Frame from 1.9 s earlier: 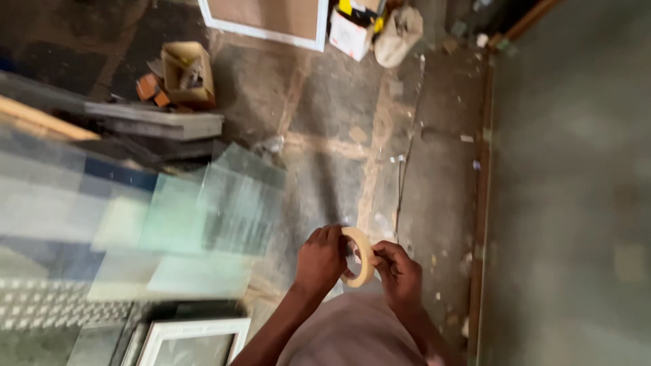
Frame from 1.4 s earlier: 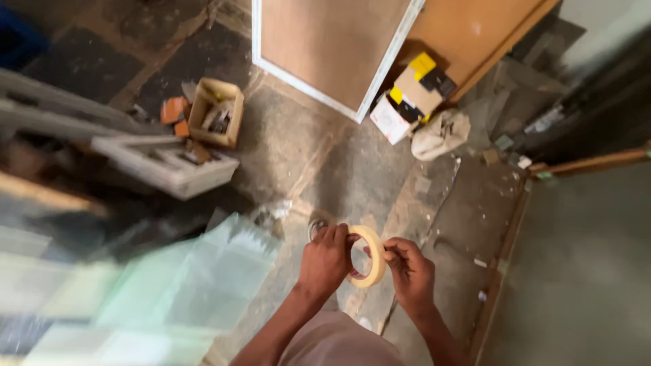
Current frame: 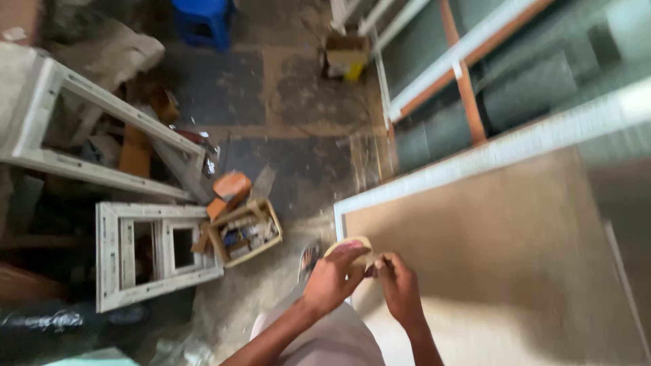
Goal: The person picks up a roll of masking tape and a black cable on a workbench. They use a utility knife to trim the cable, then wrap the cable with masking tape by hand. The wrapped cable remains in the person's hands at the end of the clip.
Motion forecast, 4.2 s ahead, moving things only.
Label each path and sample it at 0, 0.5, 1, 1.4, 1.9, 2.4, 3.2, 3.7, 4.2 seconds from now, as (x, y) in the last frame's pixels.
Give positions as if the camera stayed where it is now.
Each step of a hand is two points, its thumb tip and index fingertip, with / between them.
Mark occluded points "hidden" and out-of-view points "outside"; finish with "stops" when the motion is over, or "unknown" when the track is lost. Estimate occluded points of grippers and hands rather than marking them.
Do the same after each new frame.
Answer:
roll of cream masking tape: (349, 252) (348, 137) (344, 34) outside outside outside outside outside outside
left hand: (362, 267)/(366, 246) (356, 131)/(357, 125) (352, 13)/(350, 14) outside outside outside outside outside outside
right hand: (379, 260)/(375, 261) (362, 138)/(364, 131) (359, 29)/(362, 23) outside outside outside outside outside outside

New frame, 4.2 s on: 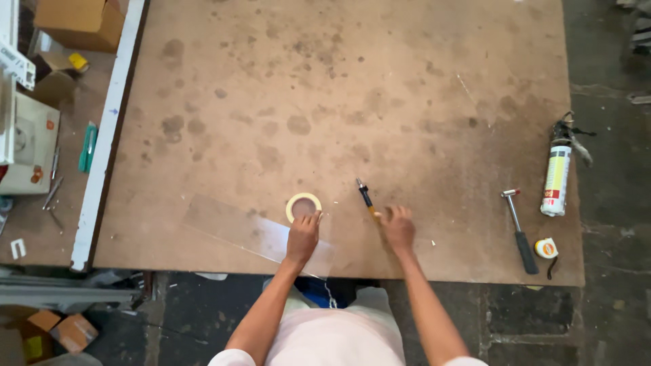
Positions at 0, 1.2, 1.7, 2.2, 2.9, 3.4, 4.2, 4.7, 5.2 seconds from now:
glass cutter with black and amber handle: (367, 199) (366, 218) (382, 231) (385, 239) (386, 237) (393, 234) (400, 233) (408, 236) (403, 234)
strip of black tape: hidden hidden hidden (374, 241) (365, 239) (367, 236) (363, 228) (369, 228) (358, 225)
left hand: (320, 220)/(320, 209) (359, 210)/(366, 214) (370, 232)/(376, 235) (367, 245)/(366, 249) (353, 246)/(351, 254) (349, 244)/(347, 252) (334, 238)/(333, 247) (334, 236)/(333, 246) (318, 231)/(318, 239)
right hand: (376, 212)/(388, 206) (377, 229)/(381, 215) (382, 238)/(390, 229) (392, 249)/(383, 247) (387, 247)/(384, 245) (398, 242)/(387, 238) (411, 231)/(397, 240) (422, 231)/(403, 244) (412, 237)/(398, 240)

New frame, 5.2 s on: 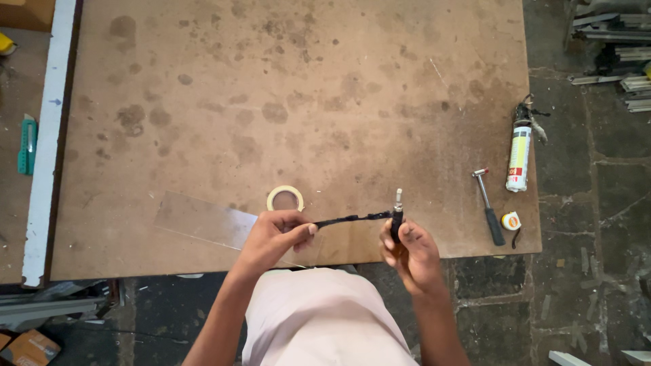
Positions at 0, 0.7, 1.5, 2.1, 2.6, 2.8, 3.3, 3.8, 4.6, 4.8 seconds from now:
glass cutter with black and amber handle: (397, 224) (399, 226) (403, 225) (404, 226) (407, 226) (405, 227) (402, 226) (401, 228) (395, 240) (391, 239)
strip of black tape: (352, 218) (348, 220) (346, 220) (340, 219) (339, 220) (336, 220) (334, 223) (328, 235) (352, 234) (356, 228)
left hand: (312, 226)/(312, 234) (300, 228)/(302, 235) (291, 231)/(292, 237) (279, 229)/(281, 236) (273, 229)/(274, 235) (269, 229)/(272, 235) (267, 234)/(269, 240) (258, 255)/(263, 245) (377, 246)/(380, 233) (376, 244)/(376, 234)
right hand: (405, 225)/(390, 228) (413, 223)/(393, 228) (415, 223)/(398, 223) (413, 224)/(402, 226) (411, 226)/(404, 224) (405, 232)/(402, 223) (409, 225)/(402, 224) (408, 229)/(404, 225) (400, 247)/(402, 237) (395, 244)/(393, 233)

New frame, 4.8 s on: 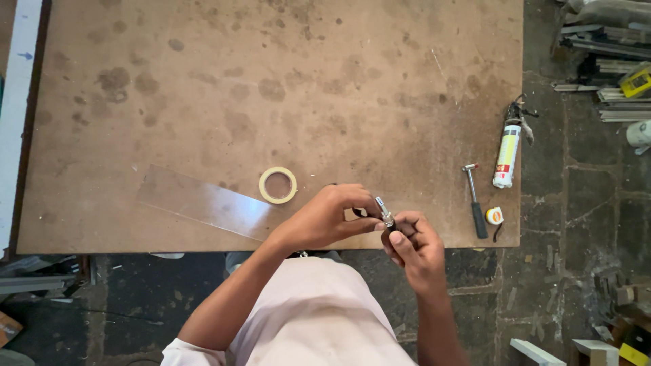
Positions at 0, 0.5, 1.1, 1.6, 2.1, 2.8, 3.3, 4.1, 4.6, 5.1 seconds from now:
glass cutter with black and amber handle: (391, 226) (386, 223) (380, 220) (365, 211) (356, 215) (372, 216) (375, 199) (380, 202) (377, 197) (377, 197)
strip of black tape: (359, 212) (354, 216) (349, 220) (338, 220) (329, 220) (352, 218) (349, 204) stops
left hand: (379, 229)/(379, 219) (371, 223)/(368, 218) (370, 225)/(367, 222) (353, 216)/(357, 215) (347, 226)/(344, 225) (346, 212)/(348, 227) (331, 214)/(331, 212) (321, 211)/(313, 205) (104, 207)/(46, 238) (37, 222)/outside
right hand: (394, 231)/(392, 220) (385, 224)/(371, 221) (382, 218)/(370, 210) (363, 207)/(358, 206) (354, 209)/(355, 204) (375, 206)/(367, 201) (374, 188)/(375, 188) (374, 182)/(381, 186) (316, 162)/(332, 149) (289, 129)/(316, 102)

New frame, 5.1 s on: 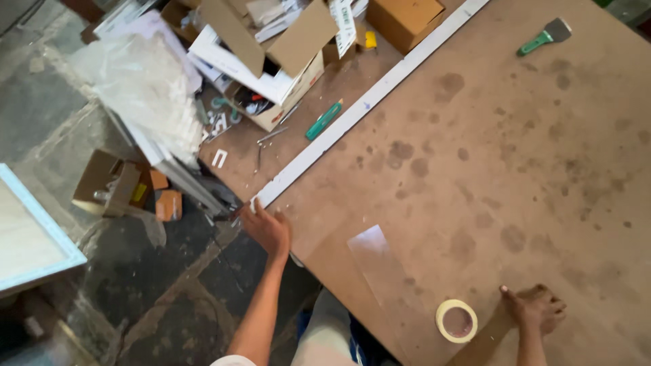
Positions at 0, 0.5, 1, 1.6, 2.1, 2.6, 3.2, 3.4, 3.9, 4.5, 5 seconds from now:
green utility knife: (323, 120) (329, 104) outside outside outside outside outside outside outside outside outside
left hand: (280, 206)/(257, 194) (323, 119)/(319, 123) outside outside outside outside outside outside outside outside outside
right hand: (499, 281)/(546, 280) (484, 314)/(510, 315) outside outside outside outside outside outside outside outside outside

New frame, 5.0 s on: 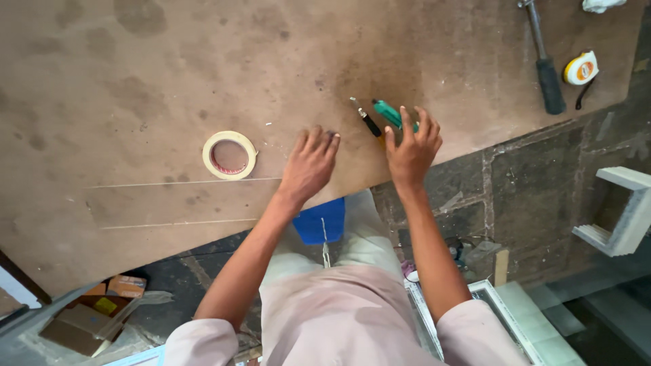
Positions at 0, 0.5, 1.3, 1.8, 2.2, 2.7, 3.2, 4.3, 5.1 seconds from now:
glass cutter with black and amber handle: (370, 124) (362, 130) outside (265, 365) outside outside (341, 291) (349, 236) (314, 236)
strip of black tape: (333, 135) (281, 160) (182, 302) (182, 302) (182, 302) (182, 302) (182, 302) (272, 168) hidden
left hand: (327, 158)/(334, 135) (264, 157)/(254, 130) outside/(249, 362) outside/(273, 325) (252, 352)/(284, 332) (246, 363)/(294, 323) (212, 286)/(259, 260) (251, 157)/(250, 146) (142, 344)/(129, 347)
right hand: (388, 129)/(402, 108) (361, 140)/(367, 131) (318, 343)/(286, 318) (311, 331)/(285, 299) (298, 345)/(281, 311) (307, 337)/(290, 306) (356, 304)/(345, 260) (364, 247)/(354, 220) (332, 250)/(323, 218)

